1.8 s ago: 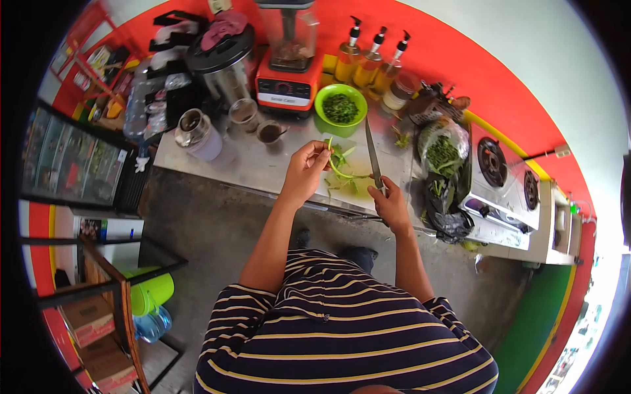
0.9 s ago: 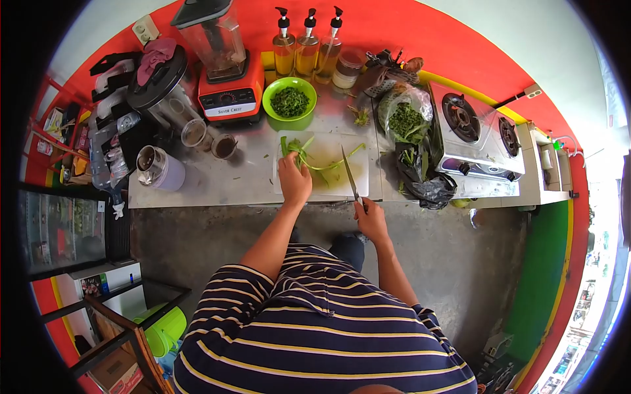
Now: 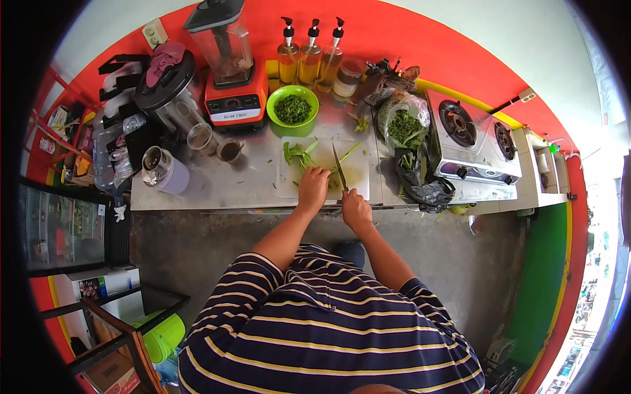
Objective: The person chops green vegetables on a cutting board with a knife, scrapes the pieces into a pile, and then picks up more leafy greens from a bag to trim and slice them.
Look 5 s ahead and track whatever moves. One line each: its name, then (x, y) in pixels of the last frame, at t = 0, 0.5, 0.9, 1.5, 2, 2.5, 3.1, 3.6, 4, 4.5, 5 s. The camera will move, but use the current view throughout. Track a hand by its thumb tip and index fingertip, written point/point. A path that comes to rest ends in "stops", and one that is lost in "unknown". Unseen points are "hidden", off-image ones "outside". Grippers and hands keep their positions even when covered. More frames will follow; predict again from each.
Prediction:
large kitchen knife: (340, 171) (355, 146) (359, 109) (293, 140) (282, 150) (284, 151) (291, 158) (294, 155) (293, 159) (295, 153) (294, 147)
long green vegetable stem: (330, 168) (331, 149) (324, 133) (298, 115) (294, 113) (308, 122) (320, 137) (323, 140) (325, 146) stops
left hand: (327, 176)/(328, 173) (329, 150)/(331, 145) (332, 146)/(336, 134) (299, 125)/(307, 133) (296, 121)/(302, 129) (304, 131)/(312, 138) (312, 141)/(319, 138) (315, 148)/(321, 142) (320, 153)/(327, 149) (320, 152)/(328, 149) (325, 161)/(332, 150)
right hand: (344, 189)/(352, 196) (347, 170)/(354, 174) (342, 144)/(341, 146) (323, 175)/(324, 150) (318, 179)/(317, 147) (318, 181)/(324, 140) (323, 188)/(333, 141) (327, 188)/(331, 145) (329, 191)/(331, 147) (331, 187)/(334, 141) (328, 181)/(331, 138)

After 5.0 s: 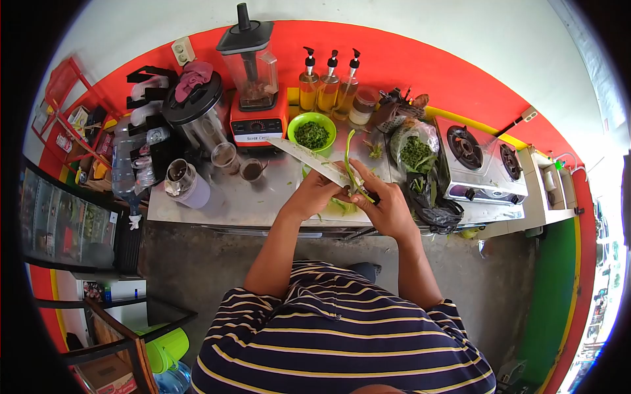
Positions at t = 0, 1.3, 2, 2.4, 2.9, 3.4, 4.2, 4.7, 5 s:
large kitchen knife: (321, 165) (335, 160) (337, 164) (355, 175) (392, 157) (385, 179) (410, 188) (426, 189) (436, 148)
long green vegetable stem: (349, 165) (363, 173) (361, 171) (371, 178) (350, 177) (337, 186) (330, 173) (330, 173) hidden
short green stem piece: (368, 174) (368, 174) (368, 174) (368, 174) (368, 174) (368, 174) (373, 172) (397, 156) (410, 133)
left hand: (347, 179)/(353, 170) (350, 175)/(355, 167) (362, 178)/(362, 182) (361, 190)/(362, 195) (348, 181)/(349, 185) (336, 190)/(332, 191) (362, 183)/(359, 173) (387, 163)/(384, 160) (399, 146)/(397, 144)
right hand: (351, 197)/(354, 158) (357, 193)/(362, 157) (365, 197)/(367, 162) (370, 202)/(380, 177) (405, 185)/(412, 167) (399, 199)/(400, 187) (421, 208)/(422, 196) (435, 211)/(436, 200) (442, 171)/(440, 160)

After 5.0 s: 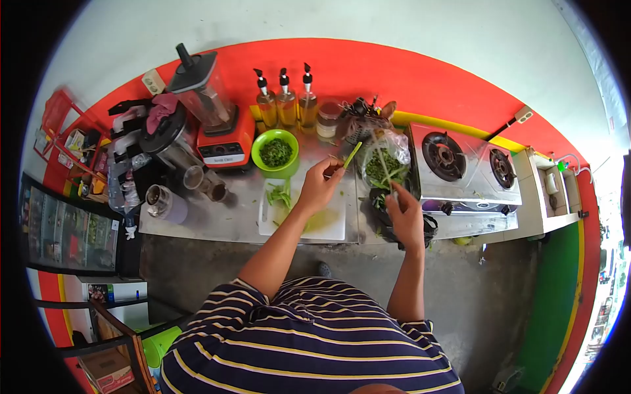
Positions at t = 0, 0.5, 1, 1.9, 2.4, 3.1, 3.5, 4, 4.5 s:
large kitchen knife: (385, 169) (309, 75) (265, 100) (210, 171) (211, 168) (219, 162) (233, 162) (244, 160) (262, 152)
short green stem piece: (351, 156) (284, 131) (247, 126) (228, 142) (232, 141) (240, 155) (261, 168) (277, 180) (288, 174)
left hand: (343, 169)/(342, 166) (268, 132)/(270, 127) (250, 126)/(257, 124) (221, 135)/(225, 137) (223, 137)/(233, 133) (231, 143)/(240, 144) (243, 140)/(251, 141) (257, 143)/(264, 144) (274, 165)/(285, 173)
right hand: (389, 195)/(391, 182) (297, 117)/(296, 116) (258, 147)/(259, 142) (239, 195)/(236, 163) (241, 194)/(236, 160) (248, 192)/(247, 158) (262, 196)/(261, 160) (269, 196)/(269, 158) (284, 184)/(286, 151)

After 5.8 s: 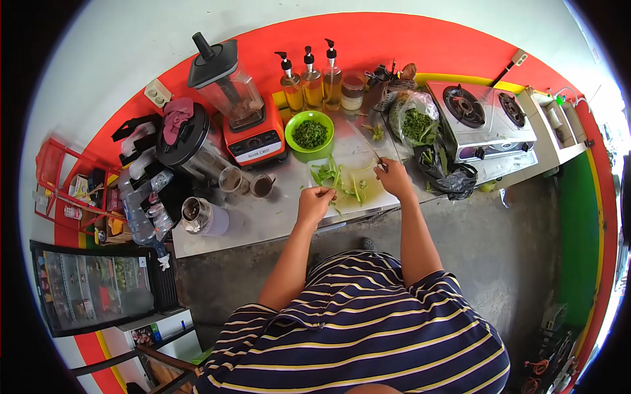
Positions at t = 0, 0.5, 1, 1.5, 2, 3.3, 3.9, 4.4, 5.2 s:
large kitchen knife: (369, 146) (378, 180) (340, 186) (391, 176) (354, 188) (384, 185) (374, 185) (370, 178) (367, 178)
long green vegetable stem: hidden (330, 176) (316, 179) (334, 175) stops
short green stem piece: (333, 201) (334, 206) (339, 197) (344, 189) (335, 189) (372, 177) (370, 181) stops
left hand: (334, 189)/(335, 191) (331, 193)/(329, 195) (320, 195)/(318, 196) (350, 196)/(343, 189) (341, 193)/(336, 190) (368, 183)/(369, 181) (367, 183)/(368, 180) (365, 179)/(365, 176) (363, 180)/(364, 178)
right hand: (377, 166)/(379, 160) (376, 192)/(383, 187) (336, 199)/(345, 193) (388, 184)/(392, 188) (363, 195)/(368, 196) (397, 196)/(401, 199) (382, 199)/(390, 199) (380, 193)/(388, 193) (376, 195)/(384, 193)

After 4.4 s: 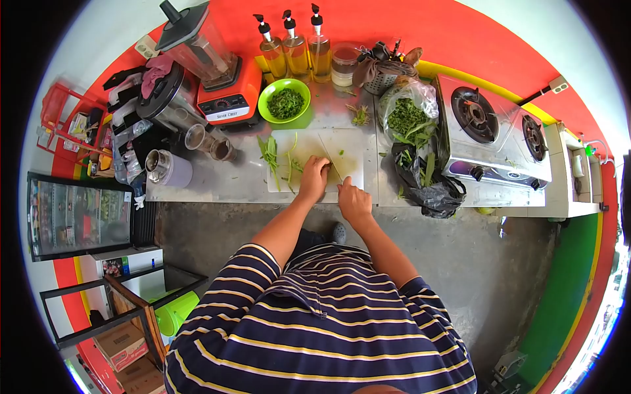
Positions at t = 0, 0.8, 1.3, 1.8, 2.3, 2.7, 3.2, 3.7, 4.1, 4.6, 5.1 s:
short green stem piece: (329, 164) (328, 165) (328, 165) (326, 167) (326, 167) (325, 167) (323, 168) (322, 171) stops
left hand: (327, 165)/(328, 161) (323, 165)/(326, 163) (322, 166)/(324, 164) (321, 169)/(324, 168) (318, 168)/(322, 167) (318, 169)/(321, 169) (316, 170)/(320, 169) (318, 172)/(315, 170) (312, 175)/(317, 173) stops
right hand: (339, 184)/(349, 187) (334, 185)/(345, 185) (333, 184)/(344, 184) (331, 186)/(342, 185) (331, 184)/(342, 183) (329, 185)/(340, 184) stops

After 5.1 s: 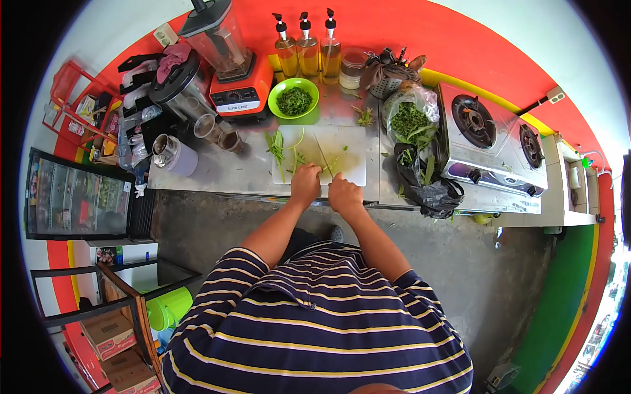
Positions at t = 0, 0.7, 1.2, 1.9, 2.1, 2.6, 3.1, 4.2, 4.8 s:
left hand: (315, 171)/(320, 170) (312, 171)/(319, 171) (312, 170)/(316, 169) (312, 172)/(314, 170) (311, 172)/(314, 171) (312, 172)/(315, 171) (311, 173)/(314, 172) (329, 166)/(331, 159) (328, 167)/(327, 160)
right hand: (329, 184)/(340, 182) (328, 183)/(339, 181) (326, 187)/(336, 186) (327, 190)/(338, 186) (324, 190)/(335, 185) (330, 188)/(334, 182) (327, 190)/(332, 185) (342, 186)/(347, 185) (338, 178)/(346, 178)

